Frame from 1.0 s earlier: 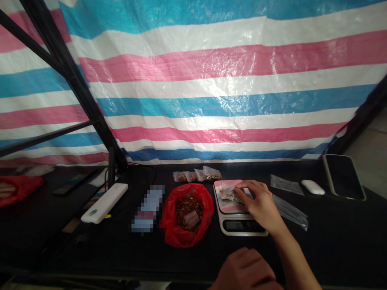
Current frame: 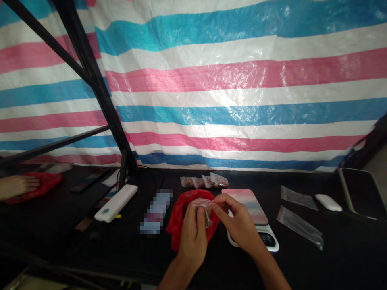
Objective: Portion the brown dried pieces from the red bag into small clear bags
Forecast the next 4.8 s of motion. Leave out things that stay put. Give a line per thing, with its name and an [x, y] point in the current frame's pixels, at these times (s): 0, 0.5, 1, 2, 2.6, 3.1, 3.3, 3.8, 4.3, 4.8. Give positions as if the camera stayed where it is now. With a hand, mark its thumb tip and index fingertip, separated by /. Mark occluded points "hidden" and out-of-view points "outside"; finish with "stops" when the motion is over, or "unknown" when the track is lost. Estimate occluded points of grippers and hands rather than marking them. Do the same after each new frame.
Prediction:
small clear zip bag of brown pieces: [204, 210] [206, 210] [208, 211] [211, 217] [204, 222] [196, 218] [195, 215] [193, 204] [189, 202] [193, 196]
left hand: [200, 207]/[204, 202] [202, 205]/[209, 202] [201, 202]/[205, 204] [207, 209]/[210, 215] [203, 212]/[206, 221] [189, 208]/[194, 212] [190, 212]/[196, 215] [189, 205]/[186, 195] [186, 206]/[191, 200] [191, 204]/[192, 196]
right hand: [212, 203]/[212, 207] [214, 203]/[215, 207] [214, 204]/[212, 207] [212, 207]/[210, 209] [204, 210]/[206, 219] [199, 205]/[200, 215] [203, 200]/[203, 212] [197, 197]/[199, 202] [189, 203]/[192, 206] [191, 199]/[195, 201]

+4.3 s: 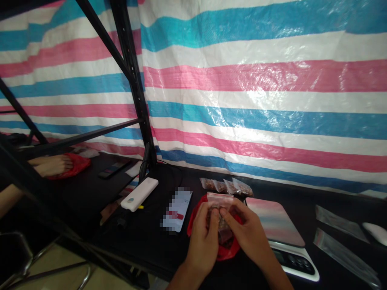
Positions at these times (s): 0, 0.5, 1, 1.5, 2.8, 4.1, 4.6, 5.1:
small clear zip bag of brown pieces: [220, 206] [224, 201] [224, 207] [228, 224] [252, 184] stops
small clear zip bag: [340, 224] [340, 224] [340, 224] hidden [325, 216] [179, 211] [217, 240] [200, 221]
red plastic bag of brown dried pieces: [216, 227] [216, 227] [216, 227] [216, 227] [216, 227] [216, 227] [223, 225] [223, 219]
small clear plastic scoop cup: [225, 235] [225, 235] [225, 235] [225, 235] [225, 235] [224, 230] [228, 213] [229, 214]
left hand: [216, 210]/[219, 204] [221, 209]/[219, 201] [218, 213]/[218, 204] [219, 221]/[217, 212] [215, 238]/[228, 245] [181, 202]/[187, 200] [215, 248]/[212, 227] [213, 232]/[206, 218]
right hand: [220, 208]/[221, 211] [223, 204]/[223, 207] [232, 207]/[231, 193] [230, 228]/[225, 201] [328, 214]/[313, 204] [226, 232]/[216, 224] [237, 220]/[221, 214] [242, 224]/[223, 218]

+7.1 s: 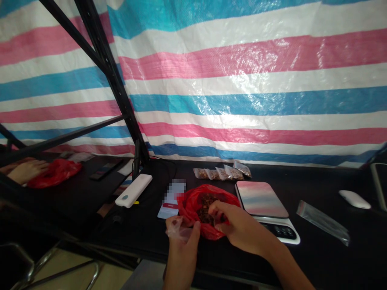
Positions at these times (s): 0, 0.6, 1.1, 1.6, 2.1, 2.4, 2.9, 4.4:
small clear zip bag: [177, 231] [178, 222] [175, 220] [172, 213] [204, 212] [211, 209] [214, 206] [209, 203]
red plastic bag of brown dried pieces: [207, 210] [212, 209] [213, 208] stops
small clear plastic scoop cup: [217, 216] [219, 210] [211, 213] [210, 212] [218, 198] [220, 204] [220, 202] [224, 190]
left hand: [195, 222]/[183, 221] [196, 212]/[186, 214] [195, 211]/[185, 213] [196, 211]/[183, 212] [206, 210]/[206, 201] [210, 210]/[213, 200] [217, 209]/[217, 201] [212, 205]/[209, 192]
right hand: [222, 225]/[210, 219] [217, 218]/[212, 210] [213, 222]/[206, 214] [211, 219]/[202, 210] [224, 204]/[216, 193] [222, 210]/[213, 199] [226, 207]/[216, 201] [233, 196]/[216, 184]

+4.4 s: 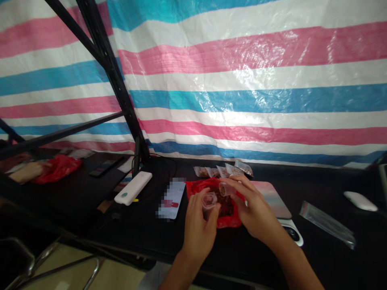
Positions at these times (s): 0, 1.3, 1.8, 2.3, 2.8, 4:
small clear zip bag: [209, 202] [193, 207] [203, 212] [202, 207] [206, 207] [197, 202]
red plastic bag of brown dried pieces: [215, 204] [217, 210] [220, 210] stops
small clear plastic scoop cup: [226, 189] [219, 211] [222, 210] [220, 198] [212, 199] [218, 201]
left hand: [213, 204]/[209, 191] [202, 208]/[193, 199] [210, 218]/[202, 206] [205, 207]/[208, 204] [209, 208]/[208, 199] [209, 204]/[204, 196]
right hand: [234, 195]/[217, 183] [231, 217]/[211, 212] [233, 216]/[213, 207] [226, 202]/[216, 191] [224, 206]/[200, 199] [228, 205]/[212, 195]

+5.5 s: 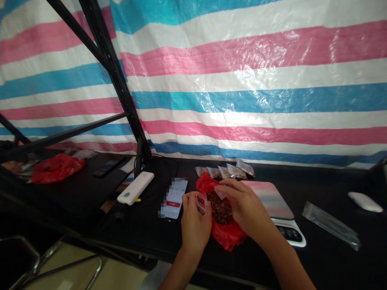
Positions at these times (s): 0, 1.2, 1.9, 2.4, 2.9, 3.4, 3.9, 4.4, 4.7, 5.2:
small clear zip bag: [201, 205] [197, 214] [193, 218] [194, 218] [195, 215] [197, 212] [205, 207] [204, 205] stops
red plastic bag of brown dried pieces: [222, 211] [218, 209] [217, 210] [218, 209] [216, 204] [219, 204] [220, 207] stops
small clear plastic scoop cup: [221, 193] [224, 207] [225, 213] [221, 213] [218, 207] [219, 200] [211, 199] [212, 197] [216, 190] [223, 201]
left hand: [205, 202]/[203, 198] [207, 210]/[203, 212] [205, 217]/[201, 217] [206, 215]/[200, 214] unknown
right hand: [233, 200]/[211, 191] [235, 213]/[218, 208] [241, 220]/[221, 217] [231, 220]/[213, 216] [226, 214]/[209, 204] [225, 207]/[213, 197] [223, 200]/[207, 192] [225, 204]/[203, 195] [228, 196]/[213, 186] [233, 203]/[219, 192]

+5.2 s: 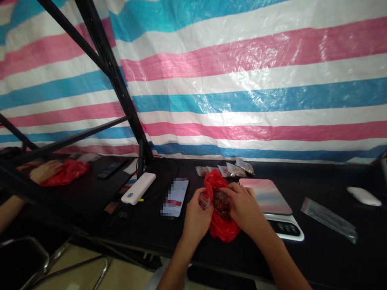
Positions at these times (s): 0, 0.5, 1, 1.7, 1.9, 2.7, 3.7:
small clear zip bag: [204, 201] [200, 198] [194, 197] [198, 199] [198, 198] [204, 200] [195, 201]
small clear plastic scoop cup: [223, 198] [219, 199] [220, 201] [220, 193] [218, 192] [211, 193] [217, 200]
left hand: [212, 203]/[209, 190] [211, 200]/[207, 190] [207, 196]/[198, 189] [211, 198]/[204, 190] [211, 199]/[205, 189] [214, 199]/[206, 184] [199, 197]/[193, 190]
right hand: [233, 200]/[218, 190] [229, 201]/[217, 192] [227, 204]/[215, 197] [226, 197]/[218, 188] [226, 196]/[217, 187] [224, 198]/[208, 186] [217, 203]/[206, 194]

